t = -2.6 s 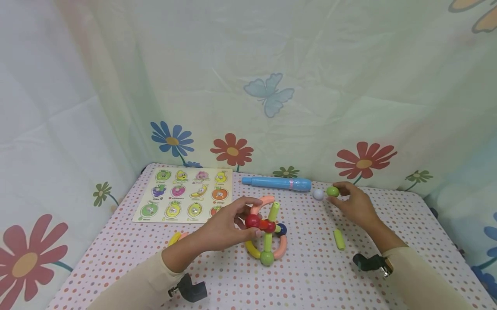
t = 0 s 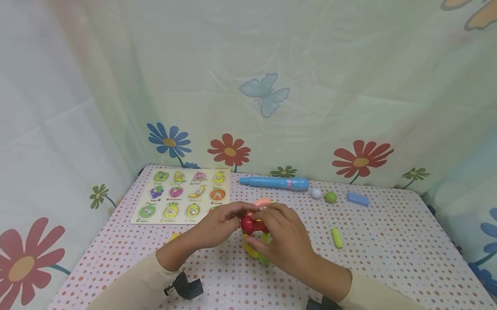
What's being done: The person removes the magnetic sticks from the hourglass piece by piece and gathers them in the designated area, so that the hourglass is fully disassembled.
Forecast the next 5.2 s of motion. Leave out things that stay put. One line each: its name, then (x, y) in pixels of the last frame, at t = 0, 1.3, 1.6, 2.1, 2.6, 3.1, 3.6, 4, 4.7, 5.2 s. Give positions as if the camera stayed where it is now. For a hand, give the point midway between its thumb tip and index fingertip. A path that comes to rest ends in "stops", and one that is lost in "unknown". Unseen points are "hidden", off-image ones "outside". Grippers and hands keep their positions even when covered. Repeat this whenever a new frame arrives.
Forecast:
pink curved stick: (262, 202) (249, 207) (239, 209) (221, 227) (217, 246) (212, 254) (205, 246) (192, 244) (185, 246) (184, 246)
red ball: (248, 225) (254, 232) stops
left hand: (261, 215) (261, 225) (253, 226) (234, 244) (229, 263) (229, 257) (222, 244) (208, 241) (202, 245) (242, 232)

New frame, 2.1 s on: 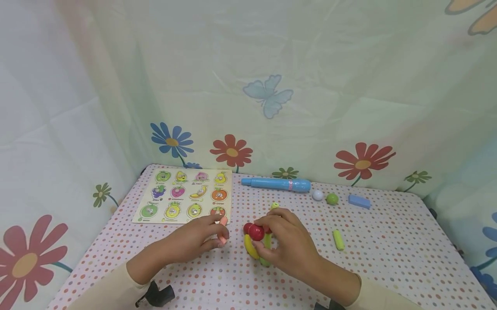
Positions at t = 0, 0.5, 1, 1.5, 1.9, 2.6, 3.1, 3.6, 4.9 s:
pink curved stick: (223, 227) (219, 246) (213, 254) (207, 246) (194, 243) (186, 246) stops
red ball: (256, 232) (257, 232) (257, 233) (257, 232) (257, 232) (257, 234) (257, 234) (257, 233) (292, 206)
red ball: (248, 229) (248, 229) (248, 229) (248, 229) (248, 229) (248, 229) (248, 229) hidden (270, 227)
left hand: (236, 244) (230, 263) (230, 257) (223, 245) (210, 241) (203, 244) (243, 233) (271, 232) (275, 231)
right hand: (266, 234) (267, 235) (266, 235) (266, 235) (266, 235) (265, 235) (265, 236) (265, 235) (302, 210)

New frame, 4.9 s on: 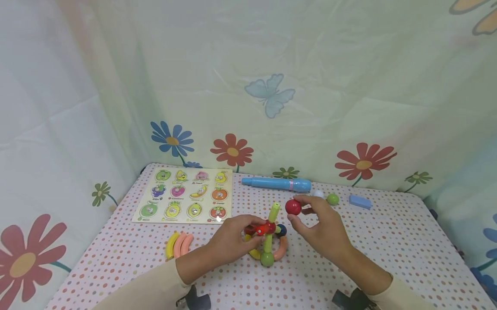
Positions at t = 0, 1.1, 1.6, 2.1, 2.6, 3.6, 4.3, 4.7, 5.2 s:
red ball: (293, 207) (341, 200) (344, 205) (340, 208) stops
light green straight stick: (274, 213) (274, 213) (274, 213) (274, 213) (274, 213) (275, 213) (279, 211) (290, 214) (307, 226)
right hand: (303, 211) (352, 201) (356, 206) (354, 208) (327, 200) (285, 214) (288, 213) (299, 216) (316, 227)

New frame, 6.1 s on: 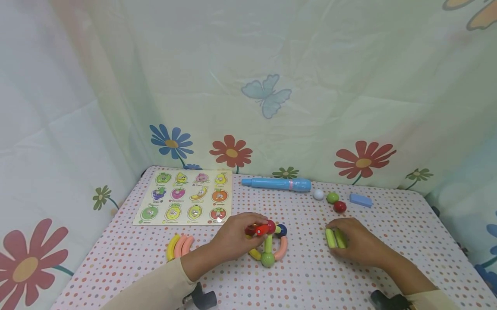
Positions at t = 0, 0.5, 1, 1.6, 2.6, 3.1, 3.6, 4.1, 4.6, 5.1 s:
red straight stick: (262, 229) (261, 229) (262, 229) (261, 230) (274, 211) (287, 214) (311, 228) (323, 237) (328, 241) (328, 241)
right hand: (339, 241) (341, 243) (314, 226) (274, 230) (284, 212) (296, 216) (319, 229) (330, 239) stops

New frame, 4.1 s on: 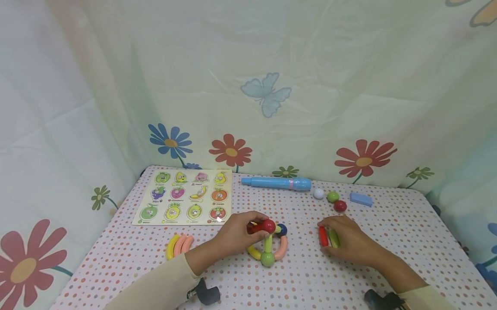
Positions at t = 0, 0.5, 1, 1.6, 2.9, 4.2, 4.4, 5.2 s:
red ball: (269, 226) (269, 226) (269, 226) (268, 226) (268, 227) (274, 220) (283, 213) (318, 200)
left hand: (279, 228) (279, 228) (279, 228) (278, 243) (281, 245) (280, 244) (280, 244) (276, 245)
right hand: (330, 239) (335, 243) (333, 241) (295, 227) (278, 227) (284, 220) (293, 214) (328, 202)

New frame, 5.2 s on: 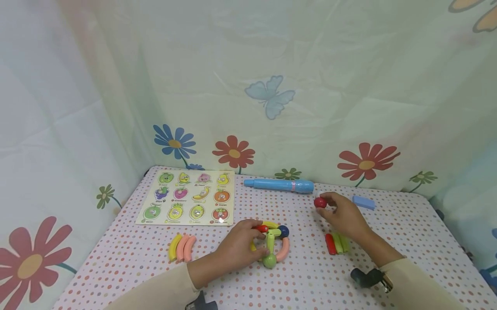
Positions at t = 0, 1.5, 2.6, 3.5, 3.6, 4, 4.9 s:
light green straight stick: (276, 232) (276, 232) (275, 230) (280, 223) (280, 224) (280, 223) (302, 216)
left hand: (278, 247) (271, 255) stops
right hand: (331, 204) (320, 212) (287, 234) (292, 228) (292, 228) (293, 227) (311, 217)

